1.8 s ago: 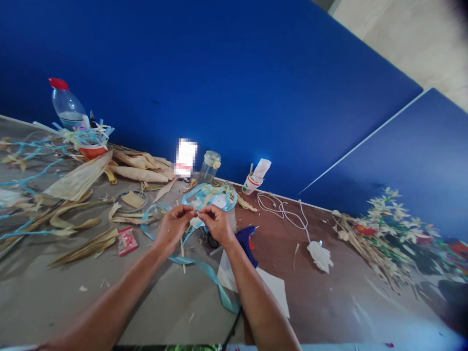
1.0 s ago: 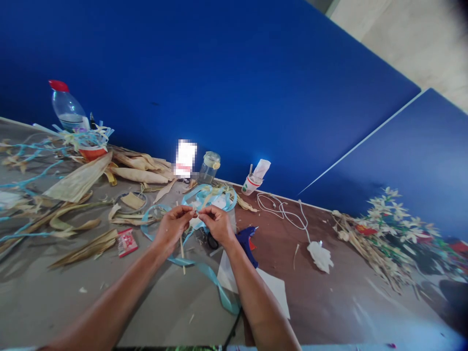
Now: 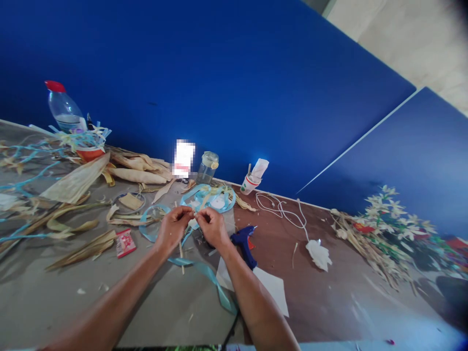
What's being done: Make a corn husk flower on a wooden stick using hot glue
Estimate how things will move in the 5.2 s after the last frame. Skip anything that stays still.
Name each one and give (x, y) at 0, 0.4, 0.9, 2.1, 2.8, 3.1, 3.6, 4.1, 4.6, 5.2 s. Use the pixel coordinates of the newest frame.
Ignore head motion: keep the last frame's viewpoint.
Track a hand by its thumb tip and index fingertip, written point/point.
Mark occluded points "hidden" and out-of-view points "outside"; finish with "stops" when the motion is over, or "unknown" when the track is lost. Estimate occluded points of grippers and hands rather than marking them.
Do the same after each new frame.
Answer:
left hand: (195, 213)/(195, 214) (195, 214)/(196, 216) (195, 213)/(194, 215) (202, 218)/(200, 219) (203, 218)/(201, 221) (203, 217)/(201, 221) (202, 220)/(202, 222) (203, 218)/(201, 221) (201, 217)/(199, 221) (193, 211)/(193, 214)
right hand: (198, 216)/(198, 220) (200, 213)/(198, 222) (205, 208)/(201, 212) (204, 214)/(204, 216) (205, 215)/(203, 216) (203, 214)/(203, 217) (205, 214)/(205, 218) (203, 213)/(203, 217) (201, 212)/(202, 214) (221, 208)/(219, 208)

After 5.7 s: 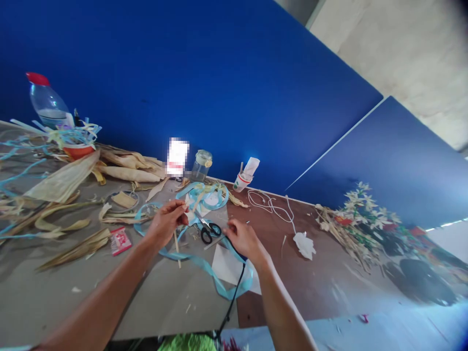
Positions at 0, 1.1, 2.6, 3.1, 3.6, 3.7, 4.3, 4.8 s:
blue hot glue gun: (235, 244) (247, 231) (214, 217) (215, 217) (207, 223) stops
right hand: (226, 229)/(225, 225) (248, 235)/(247, 227) (205, 234)/(206, 232) (205, 233)/(208, 231) (201, 239)/(205, 234) (202, 240)/(203, 233) (202, 238)/(207, 235) (201, 239)/(206, 236)

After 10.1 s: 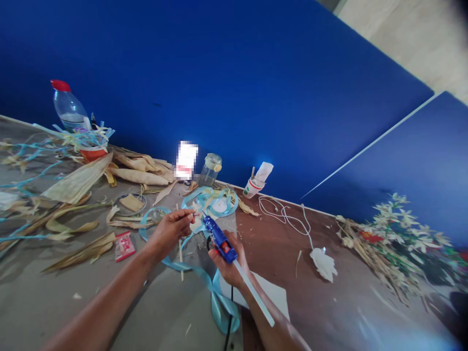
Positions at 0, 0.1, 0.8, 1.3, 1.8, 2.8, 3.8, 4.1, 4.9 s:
small corn husk flower: (196, 214) (196, 216) (199, 218) (207, 223) (206, 224) (206, 223) stops
blue hot glue gun: (220, 239) (222, 237) (243, 241) (246, 247) stops
left hand: (196, 216)/(197, 217) (195, 218)/(196, 218) (200, 221)/(201, 222) (206, 231)/(207, 232) (205, 231)/(208, 232) (207, 229)/(204, 228) (206, 225)/(205, 226) (205, 225)/(206, 226) (199, 223)/(205, 221)
right hand: (210, 250)/(215, 248) (215, 248)/(219, 245) (243, 251)/(246, 241) (217, 217)/(213, 225) (210, 221)/(213, 222) (211, 219)/(211, 222) (205, 224)/(207, 225) (205, 223)/(207, 224) (207, 224)/(204, 222)

